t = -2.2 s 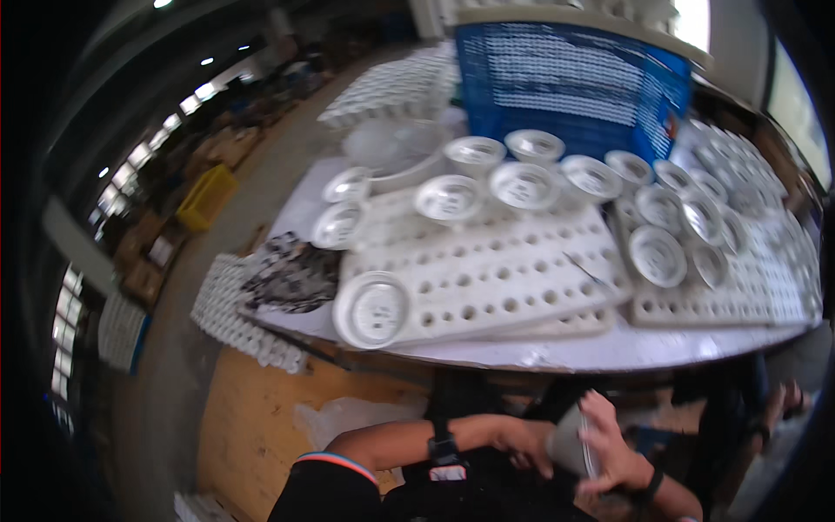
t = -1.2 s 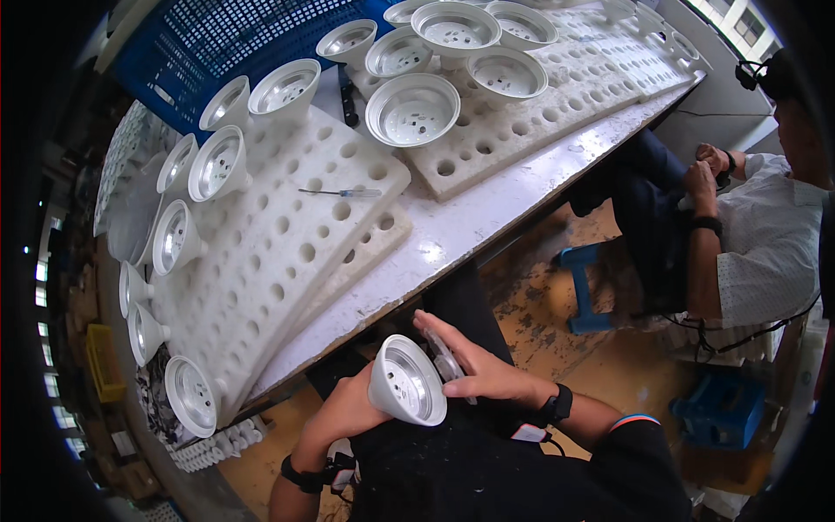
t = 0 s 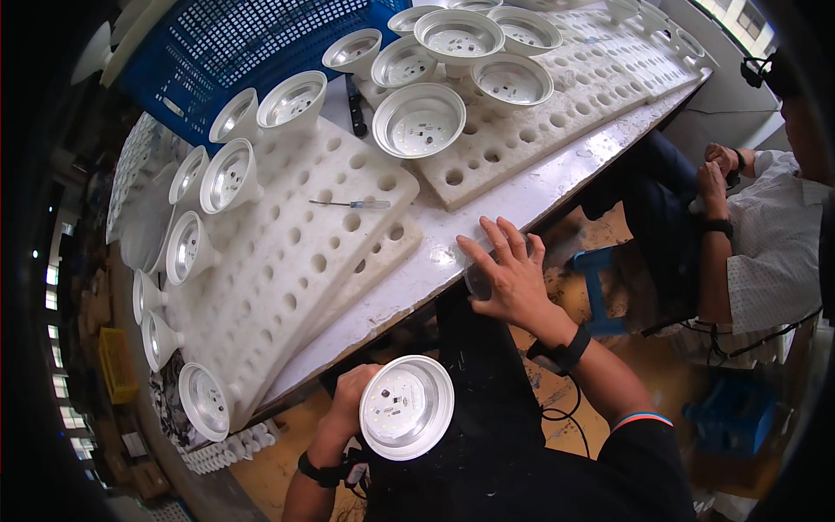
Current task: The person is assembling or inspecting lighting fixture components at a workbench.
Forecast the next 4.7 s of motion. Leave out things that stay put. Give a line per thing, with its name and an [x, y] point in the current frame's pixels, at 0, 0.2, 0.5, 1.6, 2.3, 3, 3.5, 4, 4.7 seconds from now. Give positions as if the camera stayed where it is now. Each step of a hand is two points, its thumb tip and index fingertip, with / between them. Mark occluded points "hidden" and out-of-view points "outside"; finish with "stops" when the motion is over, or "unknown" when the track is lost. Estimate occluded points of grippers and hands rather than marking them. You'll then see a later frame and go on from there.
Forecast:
white cone-shaped lamp housing: [406, 407] [386, 361] [364, 348] [298, 300] [239, 308] [163, 399] [178, 399] [171, 398] [171, 398]
white cone-shaped lamp housing: [157, 341] [157, 341] [157, 341] [157, 341] [157, 341] [157, 341] [157, 341] [173, 327] [406, 418]
clear round plastic lens: [485, 275] [481, 277] [481, 273] [511, 274] [517, 261] [531, 251] [523, 245] [530, 270] [405, 388]
left hand: [396, 395]/[390, 378] [387, 397]/[344, 338] [341, 397]/[320, 314] [296, 314]/[312, 228] [241, 325]/[238, 271] [203, 419]/[183, 420] [222, 435]/[205, 415] [170, 345]/[173, 335] [378, 395]/[394, 403]
right hand: [478, 297]/[462, 241] [474, 302]/[459, 243] [470, 299]/[457, 240] [502, 295]/[492, 235] [505, 283]/[498, 223] [513, 271]/[504, 214] [508, 271]/[505, 214] [506, 296]/[524, 221] [402, 426]/[380, 344]

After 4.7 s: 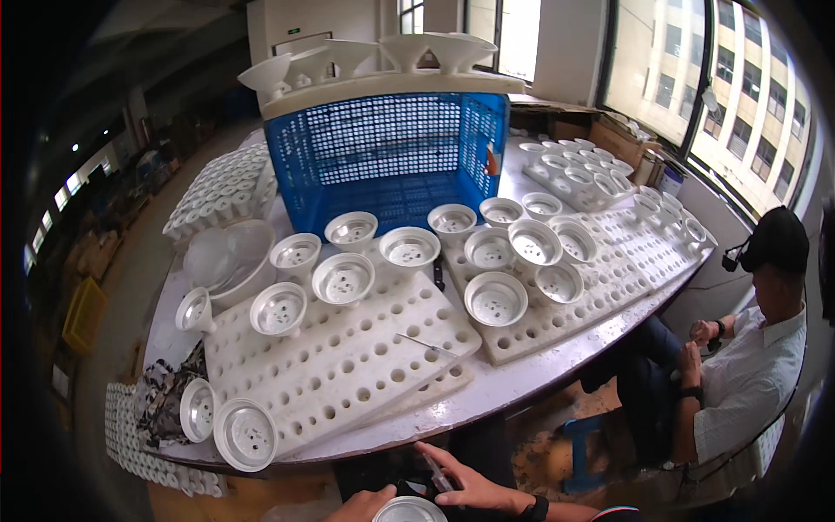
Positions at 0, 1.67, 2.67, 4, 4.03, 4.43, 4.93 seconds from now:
white cone-shaped lamp housing: [408, 512] [459, 461] [519, 475] [572, 431] [572, 433] [566, 443] [540, 423]
clear round plastic lens: [438, 476] [471, 463] [520, 484] [597, 442] [597, 442] [597, 439] [601, 384]
left hand: [389, 487]/[396, 499] [447, 496]/[445, 459] [477, 519]/[500, 487] [533, 449]/[541, 433] [533, 449]/[540, 434] [526, 449]/[531, 435] [478, 459]/[473, 452]
right hand: [433, 501]/[421, 443] [463, 511]/[454, 439] outside/[505, 487] [625, 431]/[604, 416] [625, 432]/[604, 416] [627, 432]/[604, 412] [572, 396]/[607, 361]

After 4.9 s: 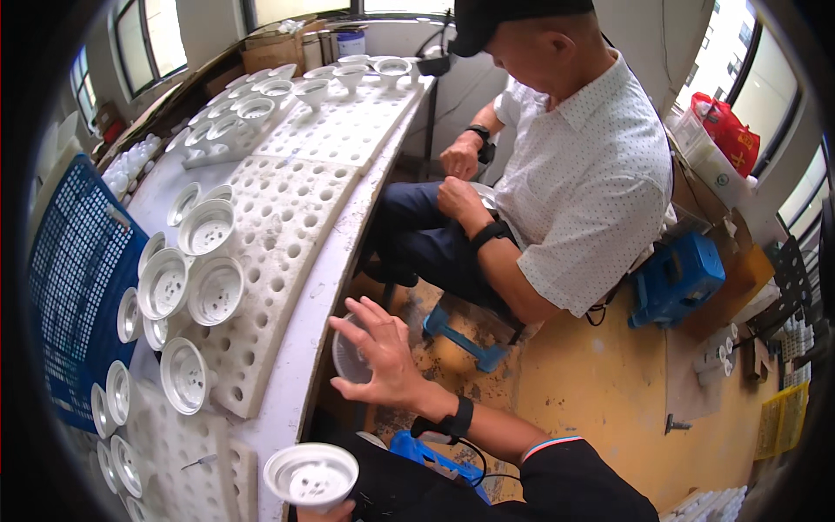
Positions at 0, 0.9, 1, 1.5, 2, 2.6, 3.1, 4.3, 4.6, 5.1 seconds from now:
white cone-shaped lamp housing: [312, 475] outside outside hidden hidden hidden hidden hidden hidden hidden
clear round plastic lens: [355, 350] [316, 368] [313, 361] [316, 355] [317, 359] [316, 366] [298, 372] outside outside outside
left hand: [344, 494]/[342, 481] outside outside unknown
right hand: [340, 385]/[332, 326] [315, 383]/[283, 344] [316, 376]/[283, 338] [323, 372]/[285, 334] [326, 373]/[289, 333] [324, 387]/[286, 341] [330, 399]/[300, 347] outside outside outside

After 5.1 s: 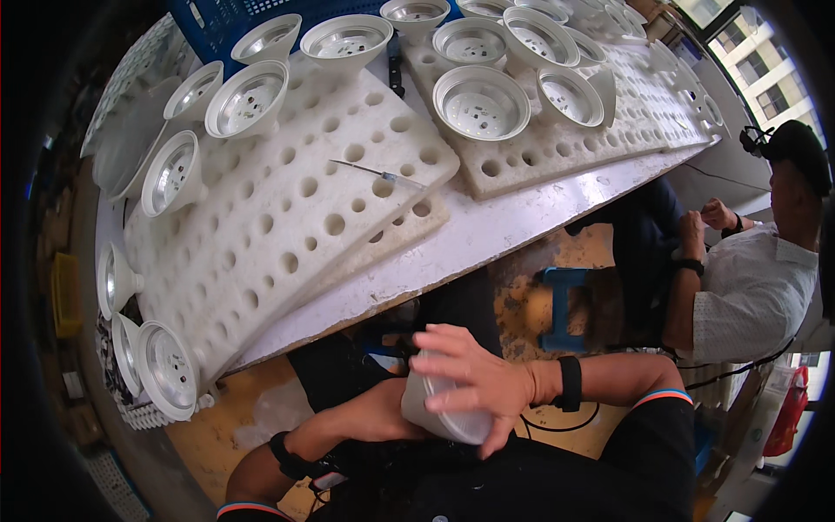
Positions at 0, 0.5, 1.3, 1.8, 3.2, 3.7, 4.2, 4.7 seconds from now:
white cone-shaped lamp housing: [434, 401] [469, 392] [459, 383] [427, 343] [379, 365] [161, 262] [174, 209] [265, 260]
clear round plastic lens: [455, 398] [487, 385] [474, 380] [487, 345] [505, 237] [502, 235] [503, 236] [498, 230]
left hand: [427, 425]/[439, 380] [449, 408]/[469, 365] [450, 403]/[472, 352] [402, 363]/[400, 325] [359, 397]/[342, 346] [140, 346]/[94, 321] [142, 275]/[132, 253] [231, 242]/[232, 241]
right hand: [472, 447]/[417, 371] [494, 419]/[449, 373] [464, 425]/[455, 343] [499, 314]/[467, 287] [470, 256]/[486, 202] stops

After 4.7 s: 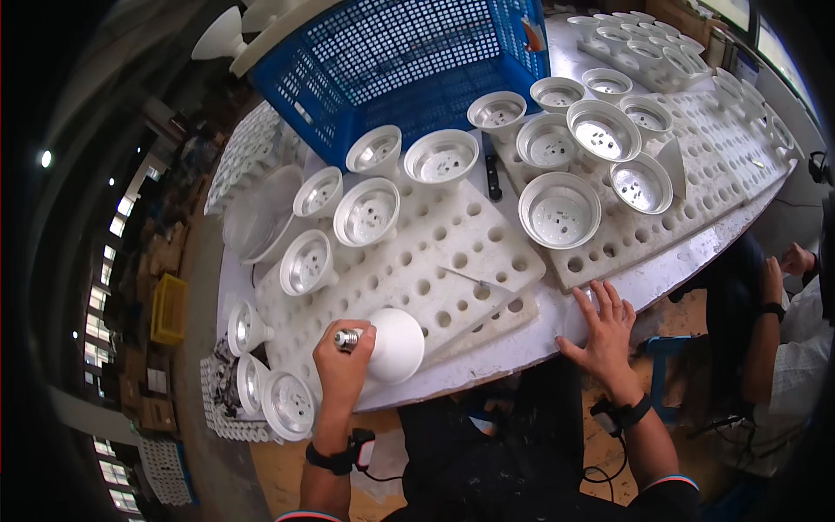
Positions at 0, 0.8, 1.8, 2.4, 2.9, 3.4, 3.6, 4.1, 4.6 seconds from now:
white cone-shaped lamp housing: [388, 345] [367, 353] [382, 372] [251, 282] [241, 286] stops
clear round plastic lens: [586, 320] [579, 336] [417, 416] [433, 377] [438, 368] [423, 360] [444, 334] [482, 229] [481, 243]
left hand: [362, 330]/[362, 326] [332, 355]/[351, 334] [334, 384]/[325, 344] [241, 298]/[240, 298] [201, 386]/[210, 368] [170, 439]/[155, 455] [167, 504]/[161, 518] [340, 346]/[340, 323] [352, 277]/[331, 270]
right hand: [561, 344]/[578, 294] [553, 364]/[572, 300] [422, 447]/[387, 379] [425, 419]/[415, 347] [426, 403]/[415, 332] [416, 393]/[402, 327] [431, 376]/[422, 309] [462, 259]/[457, 206] [499, 295]/[492, 273]

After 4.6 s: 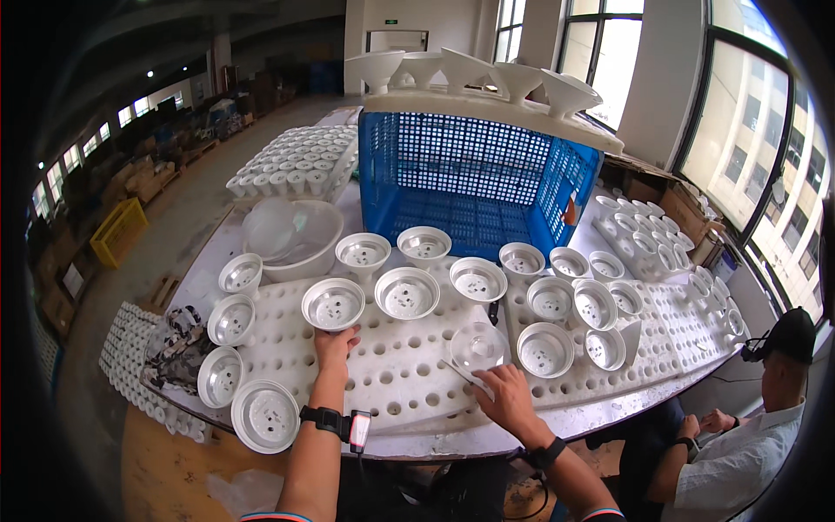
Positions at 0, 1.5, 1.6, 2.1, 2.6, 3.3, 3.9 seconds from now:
white cone-shaped lamp housing: [333, 305] [419, 503] [417, 495] [421, 504] [398, 507] [413, 509] [415, 512]
small clear-handled screwdriver: [471, 380] [444, 506] [438, 511] [448, 504] [440, 501] [424, 496] [436, 511]
left hand: [351, 326]/[332, 310] [389, 497]/[406, 485] [401, 491]/[416, 488] [389, 509]/[402, 500] [366, 501]/[372, 488] [394, 514]/[410, 499] outside/[395, 504]
right hand: [475, 390]/[476, 372] [436, 516]/[439, 518] [432, 517]/[435, 519] [455, 521]/[449, 508] [437, 513]/[434, 499] [425, 511]/[417, 499] outside/[435, 510]

